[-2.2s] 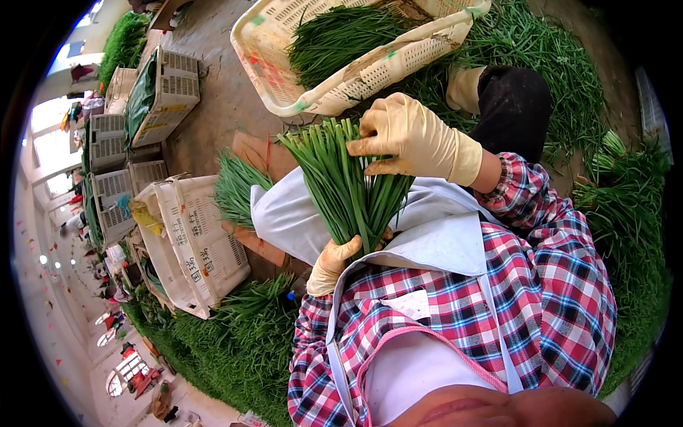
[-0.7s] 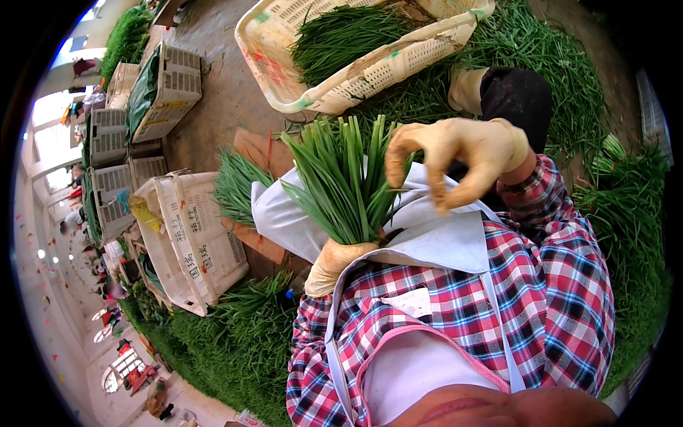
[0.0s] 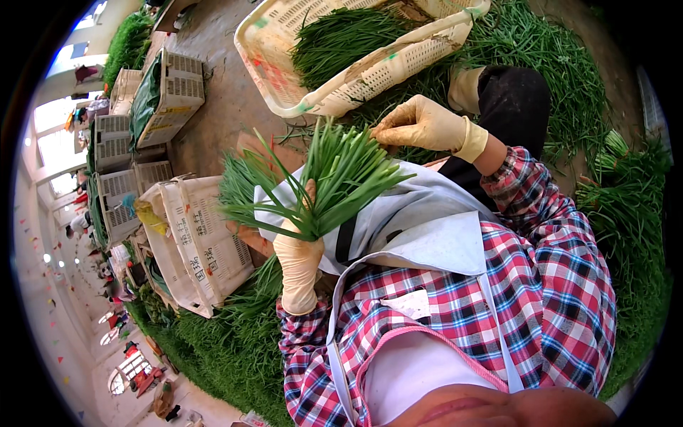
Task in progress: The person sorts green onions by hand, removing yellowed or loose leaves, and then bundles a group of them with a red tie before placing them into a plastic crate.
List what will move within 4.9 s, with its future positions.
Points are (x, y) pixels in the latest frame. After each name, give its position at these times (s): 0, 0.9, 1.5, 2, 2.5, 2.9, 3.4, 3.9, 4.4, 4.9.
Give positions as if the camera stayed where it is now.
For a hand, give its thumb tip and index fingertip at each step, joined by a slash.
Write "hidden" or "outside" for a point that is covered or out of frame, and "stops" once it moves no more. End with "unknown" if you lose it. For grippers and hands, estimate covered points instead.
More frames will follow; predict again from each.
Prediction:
bunch of green onions: (333, 192) (342, 193) (346, 196) (351, 197) (351, 193) (351, 193) (357, 196) (360, 196) (357, 196) (343, 186)
left hand: (313, 215)/(310, 183) (315, 216)/(320, 176) (325, 218)/(324, 183) (327, 209)/(343, 171) (327, 212)/(335, 176) (325, 218)/(328, 176) (330, 215)/(339, 179) (332, 218)/(344, 184) (326, 215)/(335, 179) (320, 217)/(318, 180)
right hand: (379, 140)/(374, 140) (384, 171)/(346, 154) (414, 138)/(414, 129) (364, 178)/(360, 170) (377, 172)/(368, 164) (392, 169)/(383, 161) (385, 137)/(380, 129) (432, 107)/(432, 105) (387, 164)/(385, 156) (403, 167)/(400, 155)

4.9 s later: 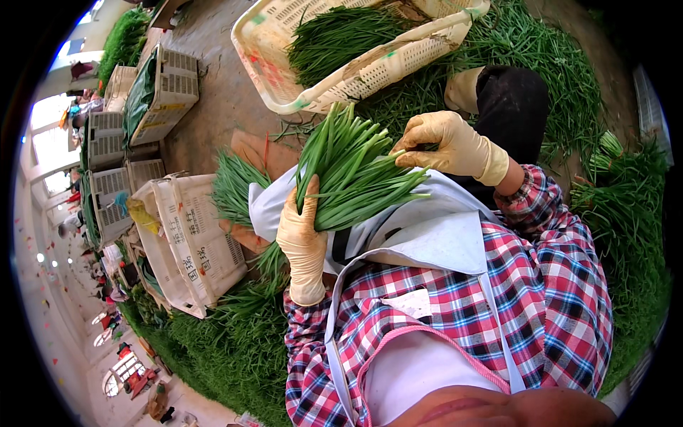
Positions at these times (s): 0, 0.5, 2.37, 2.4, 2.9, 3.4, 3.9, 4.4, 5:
bunch of green onions: (339, 184) (332, 182) (335, 76) (333, 76) (332, 100) (315, 96) (317, 117) (313, 120) (313, 123)
left hand: (316, 215)/(315, 177) (344, 223)/(332, 210) (353, 162)/(338, 125) (353, 168)/(342, 130) (370, 146)/(362, 139) (377, 172)/(368, 146) (361, 175)/(366, 158) (364, 177)/(368, 158) (368, 182)/(369, 163)
right hand: (403, 165)/(400, 152) (399, 126)/(386, 95) (337, 109)/(301, 97) (338, 114)/(300, 98) (346, 97)/(330, 110) (331, 152)/(328, 120) (349, 169)/(341, 140) (361, 160)/(365, 160) (368, 173)/(371, 172)

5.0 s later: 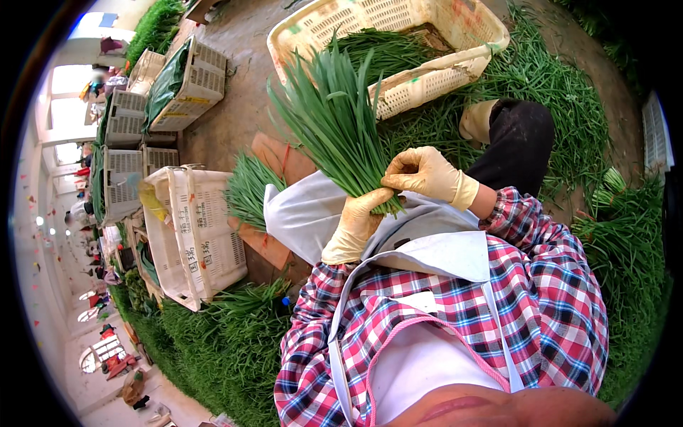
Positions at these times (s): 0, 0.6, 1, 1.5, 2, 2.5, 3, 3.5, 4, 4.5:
bunch of green onions: (341, 130) (350, 129) (349, 133) (347, 135) (341, 134) (359, 118) (367, 119) (344, 151) (327, 165) (324, 170)
single green onion leaf: hidden hidden (400, 130) (433, 127) (462, 119) hidden hidden hidden hidden hidden
left hand: (386, 191)/(388, 174) (395, 192)/(395, 173) (391, 191)/(395, 173) (388, 187)/(398, 172) (389, 185)/(385, 171) (398, 199)/(393, 173) (423, 208)/(424, 189) (312, 131)/(329, 109) (271, 161)/(265, 146) (275, 180)/(260, 160)
right hand: (387, 181)/(390, 182) (395, 179)/(399, 177) (399, 181)/(398, 180) (401, 176)/(394, 175) (402, 177)/(404, 141) (384, 182)/(371, 152) (404, 181)/(358, 172) (386, 203)/(369, 196) (425, 121)/(414, 107) (435, 98)/(416, 98)

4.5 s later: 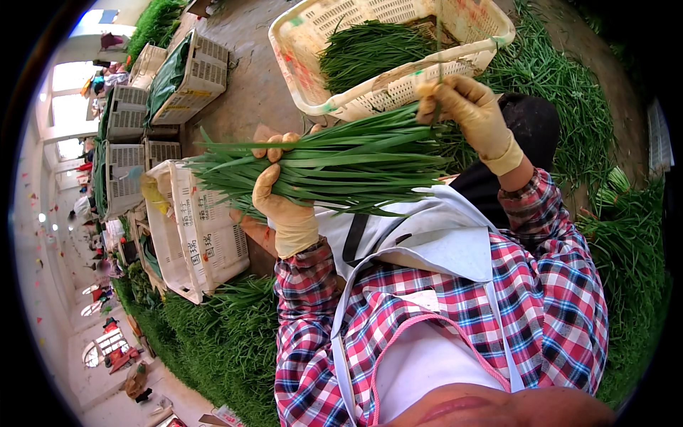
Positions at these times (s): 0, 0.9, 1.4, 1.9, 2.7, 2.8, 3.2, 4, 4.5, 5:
bunch of green onions: (326, 163) (324, 172) (329, 166) (327, 156) (316, 161) (311, 160) (321, 164) stops
left hand: (275, 173)/(260, 153) (262, 190)/(251, 185) (275, 174)/(265, 165) (272, 164)/(269, 165) (262, 176)/(257, 174) (259, 177)/(253, 174) (281, 165)/(271, 160) (271, 177)/(261, 163) (270, 186)/(262, 178) (263, 194)/(259, 178)
right hand: (440, 91)/(421, 90) (469, 90)/(470, 68) (440, 100)/(435, 90) (403, 174)/(396, 159) (447, 169)/(438, 163) (461, 142)/(455, 134) (390, 146)/(383, 136) (396, 189)/(381, 163) (398, 155)/(388, 139) (401, 206)/(390, 189)

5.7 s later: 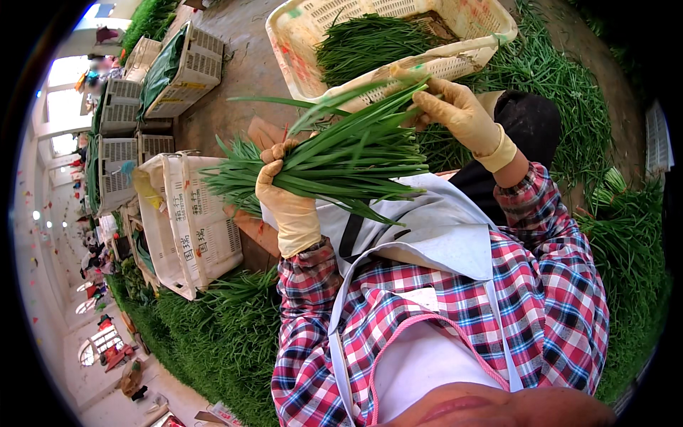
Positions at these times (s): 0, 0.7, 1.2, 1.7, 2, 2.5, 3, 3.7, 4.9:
bunch of green onions: (329, 160) (325, 162) (318, 170) (339, 141) (374, 115) (373, 80) (306, 86) (294, 79) (294, 193)
stack of sorted green onions: hidden hidden hidden (247, 182) (247, 182) (247, 182) (247, 182) (247, 182) (294, 197)
left hand: (278, 167)/(273, 162) (271, 166)/(267, 161) (261, 188)/(253, 184) (320, 115)/(311, 115) (370, 71)/(373, 71) (413, 163)/(399, 144) (380, 162)/(359, 146) (329, 162)/(287, 146) (325, 212)/(301, 239)
right hand: (417, 97)/(396, 82) (391, 161)/(380, 150) (431, 171)/(433, 169) (406, 170)/(360, 148) (374, 137)/(357, 133) (368, 118)/(358, 99) (314, 130)/(301, 114) (296, 173)/(271, 122) (344, 183)/(349, 188)

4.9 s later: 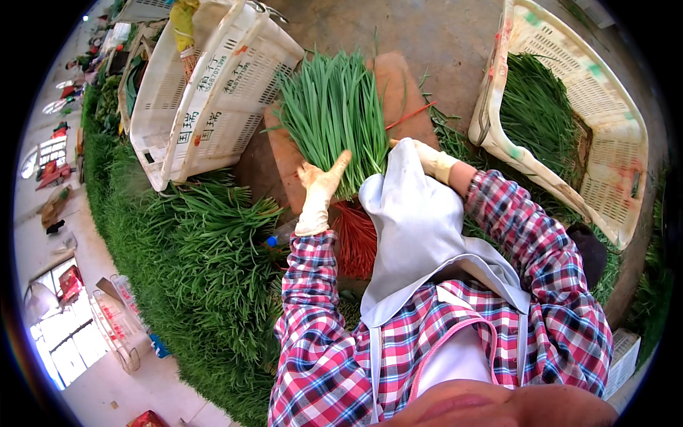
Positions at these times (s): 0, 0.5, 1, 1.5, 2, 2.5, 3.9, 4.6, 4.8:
bunch of green onions: (347, 123) (348, 131) (356, 137) (356, 137) (356, 137) (356, 137) (361, 126) (365, 130) (368, 117)
stack of sorted green onions: (329, 123) (341, 130) (351, 137) (351, 137) (351, 137) (351, 137) (359, 127) (363, 130) (367, 117)
red tie: (403, 118) (397, 140) (403, 157) (402, 166) (350, 183) (357, 177) (360, 171) (381, 166) (390, 169)
left hand: (350, 158)/(297, 163) (363, 164)/(329, 164) (328, 187)/(322, 178) (332, 193)/(329, 188) (345, 175)/(342, 168) (356, 173)/(353, 168) (385, 177)/(331, 148) (375, 168)/(362, 150) (386, 176)/(370, 139)
right hand: (390, 150)/(385, 155) (402, 156)/(400, 150) (426, 151)/(429, 148) (437, 152)/(438, 149) (358, 178)/(359, 171) (363, 175)/(367, 168) (358, 169)/(362, 164) (383, 145)/(383, 151) (376, 156)/(374, 139)

